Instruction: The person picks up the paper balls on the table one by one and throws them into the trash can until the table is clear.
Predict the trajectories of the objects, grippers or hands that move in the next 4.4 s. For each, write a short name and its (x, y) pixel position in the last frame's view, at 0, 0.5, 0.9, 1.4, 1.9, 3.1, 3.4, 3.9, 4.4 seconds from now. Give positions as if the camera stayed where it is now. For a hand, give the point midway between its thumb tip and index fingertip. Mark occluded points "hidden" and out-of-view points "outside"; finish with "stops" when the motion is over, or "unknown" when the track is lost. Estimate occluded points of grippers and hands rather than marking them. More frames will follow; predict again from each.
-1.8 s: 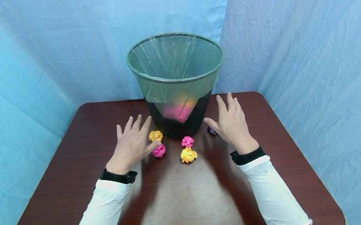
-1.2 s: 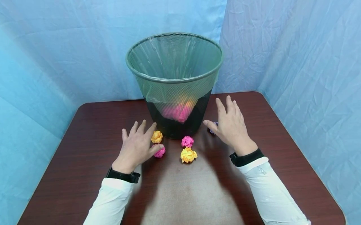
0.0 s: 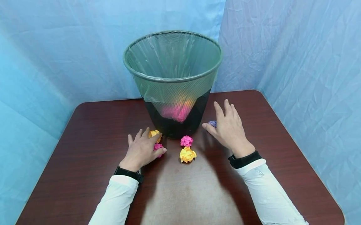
yellow crumpled paper ball: (155, 136) (155, 136) (155, 135) (152, 136) (148, 138) (147, 142) (147, 142) (146, 142) (144, 139)
left hand: (164, 142) (166, 142) (167, 141) (164, 142) (155, 141) (152, 143) (149, 140) (148, 140) (146, 139)

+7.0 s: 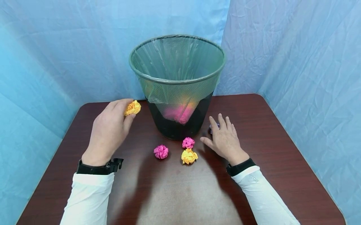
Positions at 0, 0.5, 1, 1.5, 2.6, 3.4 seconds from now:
yellow crumpled paper ball: (133, 108) (129, 101) (124, 89) (125, 76) (142, 62) (148, 65)
left hand: (135, 109) (131, 101) (126, 89) (128, 76) (144, 58) (150, 63)

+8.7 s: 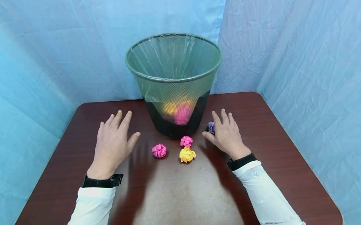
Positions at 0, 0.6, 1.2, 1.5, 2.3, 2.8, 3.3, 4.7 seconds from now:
left hand: (136, 123) (138, 135) (141, 141) unknown

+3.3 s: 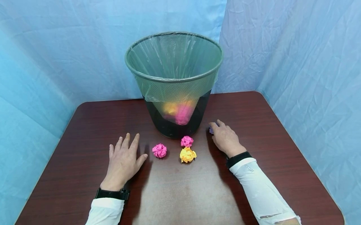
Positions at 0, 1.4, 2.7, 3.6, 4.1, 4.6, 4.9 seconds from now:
purple crumpled paper ball: (213, 129) (213, 133) (218, 115) (227, 96) (231, 83) (235, 66) (236, 58)
right hand: (212, 129) (214, 131) (219, 114) (226, 95) (230, 81) (236, 62) (236, 53)

